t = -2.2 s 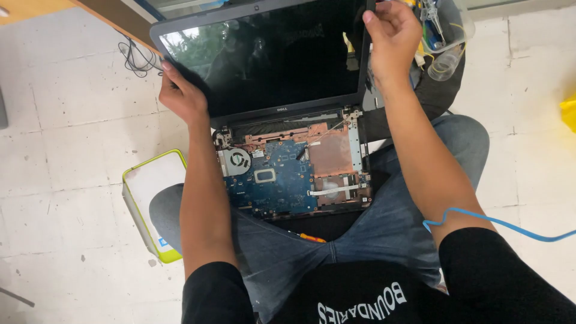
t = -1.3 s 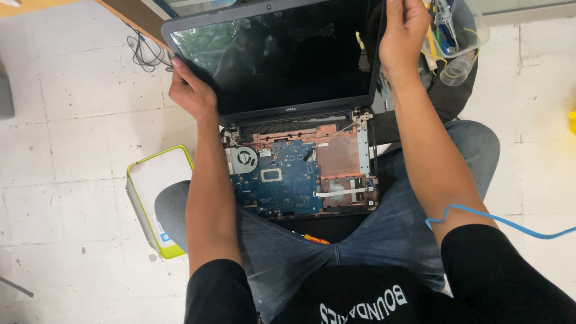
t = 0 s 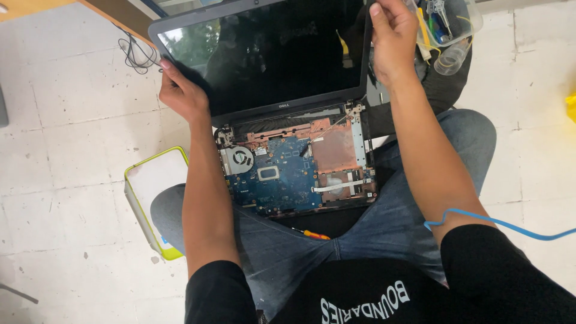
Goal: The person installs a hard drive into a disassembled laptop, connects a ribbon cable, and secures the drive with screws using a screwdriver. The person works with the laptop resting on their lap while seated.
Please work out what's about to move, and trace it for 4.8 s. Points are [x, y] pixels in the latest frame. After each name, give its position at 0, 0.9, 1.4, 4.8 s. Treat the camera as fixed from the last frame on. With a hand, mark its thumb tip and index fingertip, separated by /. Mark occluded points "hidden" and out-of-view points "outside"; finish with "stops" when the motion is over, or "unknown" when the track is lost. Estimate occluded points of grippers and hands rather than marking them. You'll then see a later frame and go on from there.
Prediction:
left hand: [164, 64]/[187, 78] [187, 87]/[204, 102] [150, 41]/[164, 44] [201, 93]/[186, 83]
right hand: [375, 11]/[372, 1] [376, 23]/[364, 26] [374, 23]/[365, 34] unknown

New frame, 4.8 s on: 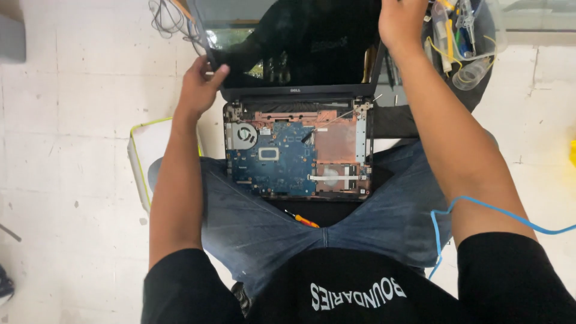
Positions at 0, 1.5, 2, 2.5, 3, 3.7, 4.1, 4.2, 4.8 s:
open Dell laptop: [296, 119] [293, 116] [252, 103] [257, 85] [265, 96] [276, 92] [274, 98] [273, 98] [288, 126]
silver optical drive with yellow label: hidden hidden [444, 215] [444, 215] [444, 215] [444, 215] [469, 225] [482, 224] outside
left hand: [222, 73]/[211, 62] [235, 98]/[208, 94] [184, 110]/[193, 118] [216, 94]/[213, 103] [242, 106]/[227, 113] [254, 93]/[241, 104] [242, 102]/[234, 115] [236, 105]/[229, 118] [225, 138]/[205, 136]

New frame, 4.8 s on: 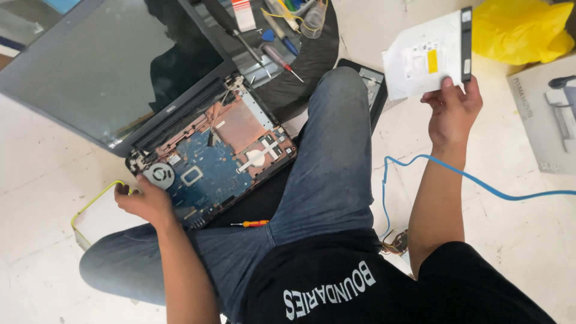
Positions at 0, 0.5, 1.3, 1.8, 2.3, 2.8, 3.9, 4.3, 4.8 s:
open Dell laptop: [191, 135] [105, 241] [105, 241] [105, 241] [171, 140] [164, 144] stops
silver optical drive with yellow label: [428, 56] [214, 209] [231, 214] [249, 123] [278, 60] [273, 79] [273, 94] [274, 99] [282, 92]
left hand: [141, 178]/[121, 185] [240, 189]/[234, 168] [232, 198]/[233, 204] [158, 153]/[129, 150] [135, 156]/[162, 157] stops
right hand: [447, 81]/[451, 74] [286, 169]/[286, 141] [306, 128]/[285, 123] [295, 102]/[287, 73] [317, 54]/[313, 23] [318, 65]/[310, 31] [318, 76]/[307, 43] [320, 80]/[310, 40] [323, 79]/[324, 51]

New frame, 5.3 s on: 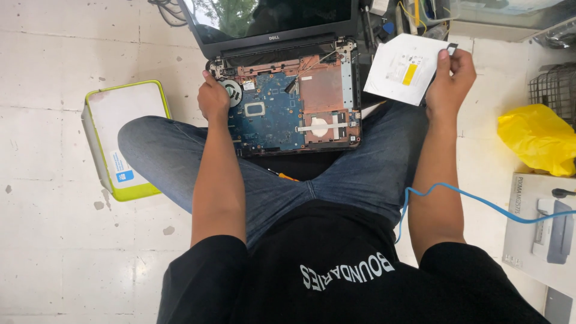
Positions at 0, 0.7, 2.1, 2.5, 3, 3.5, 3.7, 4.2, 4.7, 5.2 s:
silver optical drive with yellow label: [408, 69] [395, 77] [331, 86] [328, 86] [328, 86] [328, 84] [328, 85] [327, 84] [329, 79] [343, 77]
left hand: [203, 73]/[218, 87] [203, 74]/[219, 88] [203, 73]/[218, 84] [202, 72]/[217, 82] [203, 71]/[216, 81] [203, 71]/[216, 82] [202, 70]/[216, 82] [204, 70]/[217, 82] [206, 71]/[222, 82] [220, 65]/[220, 78]
right hand: [444, 54]/[446, 53] [426, 59]/[426, 59] [358, 78]/[355, 76] [353, 93]/[348, 82] [354, 91]/[357, 86] [358, 89]/[356, 84] [362, 84]/[355, 82] [358, 84]/[357, 82] [358, 82]/[359, 78] [357, 87]/[364, 74]

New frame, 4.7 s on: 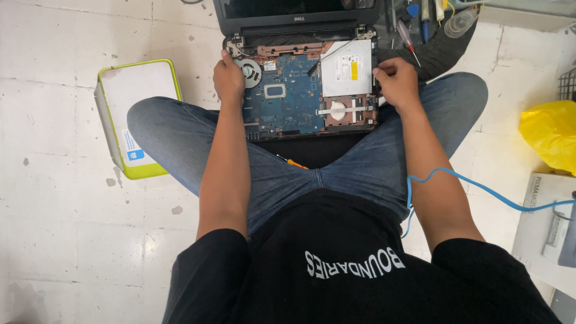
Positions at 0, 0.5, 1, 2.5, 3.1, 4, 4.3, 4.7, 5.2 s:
open Dell laptop: [301, 56] [303, 55] [307, 53] [322, 56] stops
silver optical drive with yellow label: [347, 68] [369, 58] stops
screwdriver with clear and red handle: [406, 39] [406, 39] [406, 39] [508, 12] [407, 12] [424, 10] [430, 9] [355, 86] [339, 79]
left hand: [221, 54]/[236, 66] [236, 48]/[235, 62] [239, 49]/[225, 55] [378, 54]/[371, 37] [359, 54]/[353, 22] [273, 74]/[260, 62] [276, 66]/[273, 61] [328, 100]/[329, 102] [323, 94]/[323, 98]
right hand: [378, 73]/[380, 69] [377, 78]/[385, 66] [384, 78]/[388, 67] [476, 36]/[482, 21] [404, 24]/[406, 20] [400, 18]/[408, 23] [407, 8]/[417, 15] [334, 102]/[334, 95] [336, 87]/[326, 83]

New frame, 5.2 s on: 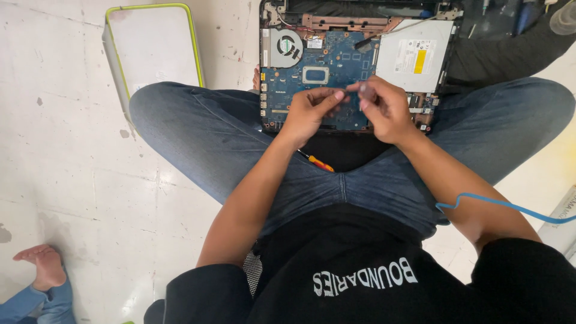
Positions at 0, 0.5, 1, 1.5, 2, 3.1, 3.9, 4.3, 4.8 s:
screwdriver with clear and red handle: [365, 92] [395, 72] [393, 77] [387, 81] [381, 38] [366, 34] [352, 36] stops
left hand: [344, 95]/[343, 94] [342, 101]/[345, 94] [342, 99]/[344, 92] [345, 94]/[344, 86] [323, 69]/[344, 48] [323, 69]/[335, 44] [356, 59]/[341, 25] [360, 49]/[361, 22] [361, 49]/[359, 25]
right hand: [361, 94]/[349, 86] [374, 87]/[376, 62] [370, 92]/[371, 69] [361, 91]/[368, 77] [357, 53]/[364, 40] [348, 47]/[351, 35] [345, 47]/[353, 44] [350, 55]/[349, 43] [358, 49]/[357, 40]

